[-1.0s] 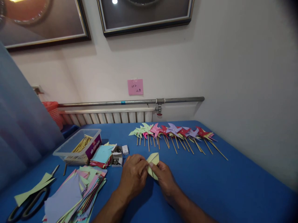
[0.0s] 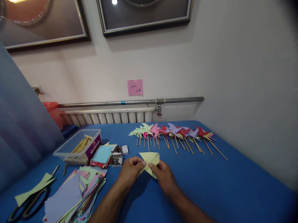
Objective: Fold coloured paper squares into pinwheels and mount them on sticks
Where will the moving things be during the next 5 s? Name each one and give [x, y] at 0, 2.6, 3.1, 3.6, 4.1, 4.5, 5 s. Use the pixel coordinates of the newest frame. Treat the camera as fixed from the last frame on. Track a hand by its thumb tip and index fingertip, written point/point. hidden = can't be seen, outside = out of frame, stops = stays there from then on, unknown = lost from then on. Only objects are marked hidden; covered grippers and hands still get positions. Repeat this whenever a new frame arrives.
pale yellow paper pinwheel: [149, 164] [143, 170] [146, 166] [148, 166] [149, 166] stops
left hand: [149, 161]/[144, 167] [142, 172]/[145, 165] [146, 165]/[145, 158] [148, 165]/[145, 159] [142, 158]/[140, 161] [143, 162]/[145, 166] [145, 163]/[148, 168]
right hand: [147, 162]/[145, 161] [143, 169]/[145, 173] [145, 164]/[145, 163] [146, 164]/[146, 164] [146, 164]/[147, 165] [148, 163]/[146, 163] [147, 164]/[147, 166]

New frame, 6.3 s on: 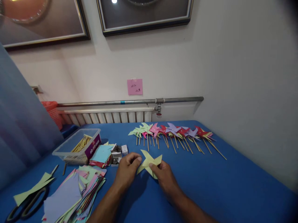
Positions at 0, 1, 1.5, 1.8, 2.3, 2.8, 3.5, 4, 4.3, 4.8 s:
left hand: [141, 158]/[143, 161] [144, 159]/[140, 166] [113, 159]/[114, 163] [114, 160]/[115, 162] [113, 160]/[115, 164] [112, 162]/[115, 165] [112, 159]/[113, 162] stops

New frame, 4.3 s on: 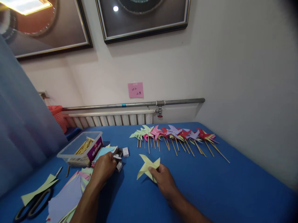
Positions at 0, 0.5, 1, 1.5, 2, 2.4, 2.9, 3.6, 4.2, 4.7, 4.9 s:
left hand: [111, 160]/[113, 163] [113, 160]/[113, 164] [135, 170]/[138, 174] [135, 171]/[138, 176] unknown

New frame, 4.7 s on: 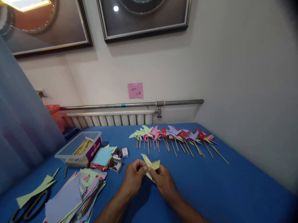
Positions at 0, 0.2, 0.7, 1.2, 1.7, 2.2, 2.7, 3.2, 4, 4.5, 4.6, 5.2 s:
left hand: [146, 167]/[145, 170] [146, 167]/[145, 170] [147, 167]/[145, 170] [146, 167]/[145, 171] [146, 167]/[145, 169] [147, 165]/[145, 164] [150, 167]/[144, 171] [149, 167]/[143, 171] [149, 169]/[144, 172] [148, 169]/[143, 171] [147, 170]/[143, 171] [147, 167]/[145, 166]
right hand: [147, 167]/[147, 168] [147, 167]/[147, 167] [147, 167]/[147, 167] [146, 168]/[145, 167] [145, 167]/[145, 166] [146, 167]/[147, 166] [147, 168]/[148, 168] [145, 167]/[145, 168] [146, 168]/[143, 166] [145, 168]/[143, 164] [144, 168]/[143, 165] [144, 168]/[144, 166]

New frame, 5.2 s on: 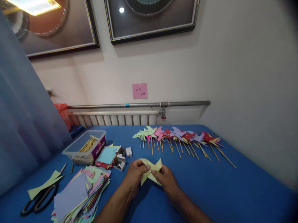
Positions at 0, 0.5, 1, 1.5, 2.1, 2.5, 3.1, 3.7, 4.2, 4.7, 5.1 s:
pale yellow paper pinwheel: [151, 170] [152, 170] [152, 169] [151, 169] [152, 170] [152, 170] [152, 170] [151, 170] [145, 166] [146, 174] [147, 171]
small metal pin: [151, 172] hidden hidden hidden hidden hidden hidden hidden [144, 165] hidden hidden
left hand: [152, 167]/[149, 166] [153, 169]/[149, 167] [153, 169]/[149, 166] [153, 169]/[149, 167] [154, 170]/[150, 166] [155, 171]/[152, 166] [154, 171]/[151, 166] [154, 171]/[150, 166] [146, 166]/[145, 161] [148, 172]/[150, 167] [146, 158]/[147, 163]
right hand: [148, 168]/[148, 166] [148, 169]/[149, 168] [148, 169]/[149, 168] [149, 169]/[147, 165] [148, 169]/[147, 166] [149, 170]/[146, 166] [150, 169]/[149, 167] [149, 168]/[148, 166] [157, 164]/[156, 152] [151, 173]/[145, 170] [155, 171]/[148, 170]

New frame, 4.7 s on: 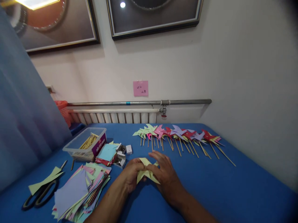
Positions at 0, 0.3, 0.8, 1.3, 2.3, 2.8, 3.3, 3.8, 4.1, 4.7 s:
pale yellow paper pinwheel: [146, 171] [147, 168] [154, 163] [151, 166] [151, 167] [152, 167] [157, 166] [156, 171] [154, 164] [153, 167]
left hand: [148, 169]/[150, 164] [146, 156]/[147, 160] [149, 161]/[148, 159] [150, 162]/[147, 166] [150, 162]/[146, 163] [153, 165]/[148, 165] [144, 166]/[153, 160] [152, 169]/[155, 170] [145, 164]/[151, 164] [154, 167]/[150, 168]
right hand: [151, 170]/[145, 167] [154, 169]/[148, 167] [152, 164]/[151, 162] [152, 164]/[151, 165] [150, 164]/[150, 163] [150, 164]/[152, 161] [156, 165]/[154, 161] unknown

